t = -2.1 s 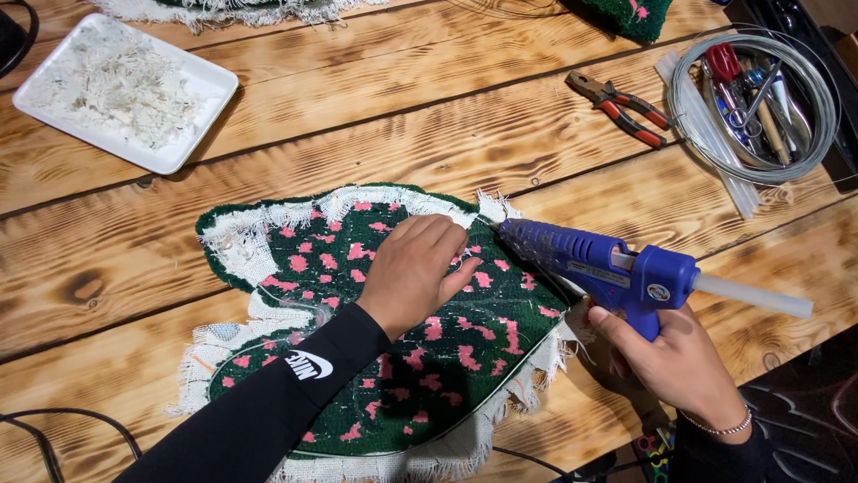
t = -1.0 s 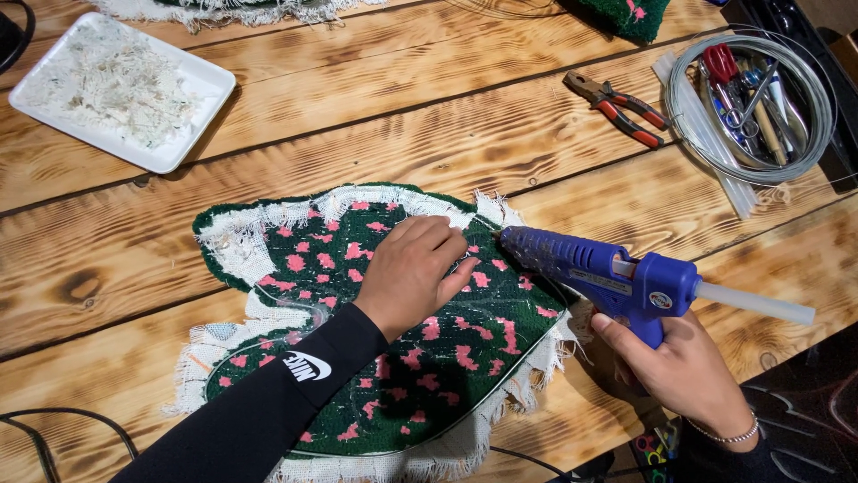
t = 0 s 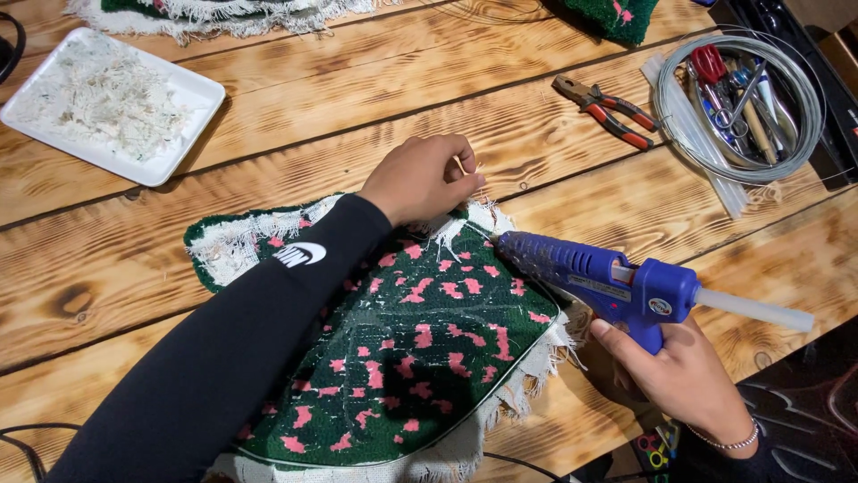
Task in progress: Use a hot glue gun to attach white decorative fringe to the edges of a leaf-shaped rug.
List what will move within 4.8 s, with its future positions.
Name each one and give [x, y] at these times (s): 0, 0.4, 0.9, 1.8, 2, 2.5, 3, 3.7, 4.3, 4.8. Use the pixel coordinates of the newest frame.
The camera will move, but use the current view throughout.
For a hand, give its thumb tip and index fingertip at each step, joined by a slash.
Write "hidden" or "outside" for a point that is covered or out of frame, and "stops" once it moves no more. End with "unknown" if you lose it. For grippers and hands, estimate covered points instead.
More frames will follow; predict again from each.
blue hot glue gun: [611, 286] [608, 286] [627, 285] [613, 280] [599, 282] [580, 286] [627, 304] [654, 293] stops
left hand: [482, 184]/[464, 176] [495, 195]/[477, 172] [487, 201]/[468, 184] [497, 208]/[510, 182] [500, 208]/[510, 182] [500, 206]/[512, 180] [480, 223]/[487, 209] [474, 271]/[477, 243] [478, 283]/[475, 244] [472, 280]/[470, 240]
right hand: [597, 326]/[614, 347] [594, 328]/[613, 352] [611, 332]/[608, 333] [596, 321]/[598, 323] [590, 328]/[590, 315] [570, 336]/[574, 311] [614, 355]/[603, 354] [643, 335]/[614, 327] [641, 338]/[610, 328] [641, 342]/[610, 332]

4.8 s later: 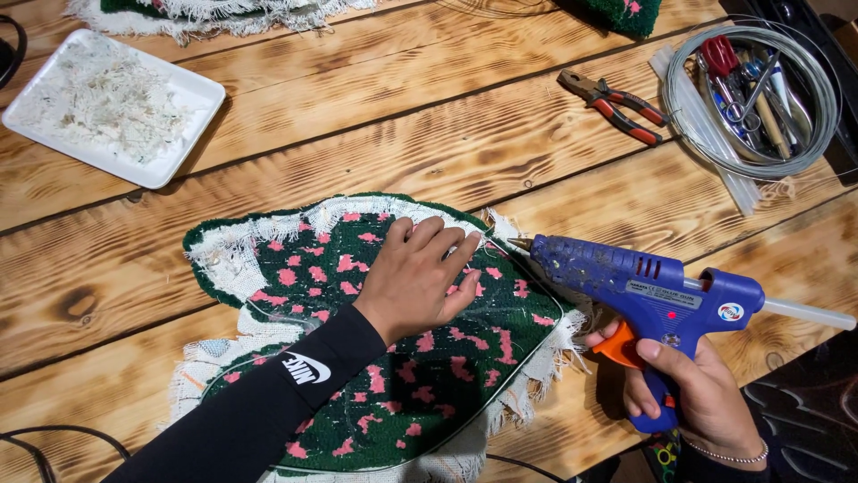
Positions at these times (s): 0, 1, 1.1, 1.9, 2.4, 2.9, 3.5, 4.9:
blue hot glue gun: [656, 295] [655, 294] [655, 293] [652, 295] [636, 296] [621, 293] stops
left hand: [474, 278]/[472, 237] [468, 275]/[463, 236] [468, 274]/[462, 237] [466, 278]/[474, 238] [481, 282]/[458, 273] [461, 262]/[451, 260] [434, 240]/[422, 243] [465, 286]/[467, 252]
right hand: [645, 340]/[613, 329] [644, 338]/[613, 328] [647, 339]/[615, 327] [642, 337]/[613, 327] [622, 337]/[603, 328] [605, 335]/[591, 337] [604, 340]/[605, 349] [602, 335]/[607, 355]

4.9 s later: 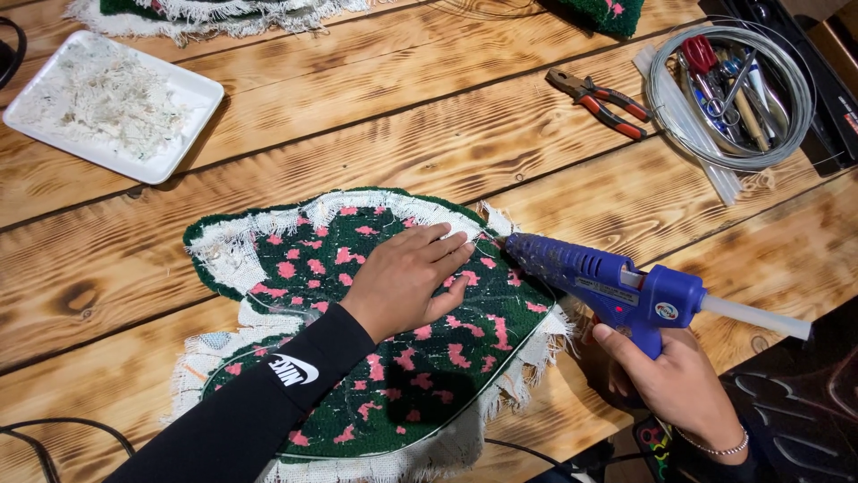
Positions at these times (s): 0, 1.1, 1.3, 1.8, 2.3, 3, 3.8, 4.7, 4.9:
blue hot glue gun: [613, 287] [621, 289] [624, 292] [621, 281] [614, 266] [605, 263] [598, 267] [633, 276] [637, 273]
left hand: [463, 281]/[466, 248] [462, 278]/[461, 249] [463, 279]/[460, 251] [465, 266]/[458, 241] [464, 261]/[458, 238] [445, 205]/[434, 205] [462, 175]/[456, 171] [520, 195]/[536, 150] [519, 201]/[542, 151]
right hand: [599, 329]/[605, 348] [608, 334]/[612, 350] [604, 334]/[613, 355] [608, 325]/[610, 339] [596, 306]/[599, 328] [591, 307]/[602, 333] [589, 314]/[592, 314] [620, 322]/[606, 315] [619, 320]/[597, 318]

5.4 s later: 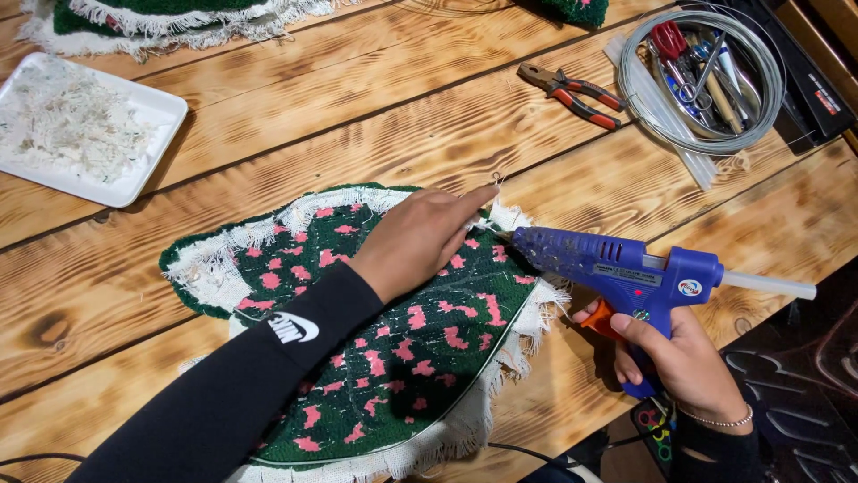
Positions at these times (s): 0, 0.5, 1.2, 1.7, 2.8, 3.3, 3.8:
left hand: [469, 228]/[491, 189] [459, 255]/[464, 225] [462, 266]/[469, 222] [456, 271]/[470, 226] [452, 273]/[452, 233] [453, 268]/[454, 221] [448, 271]/[450, 220]

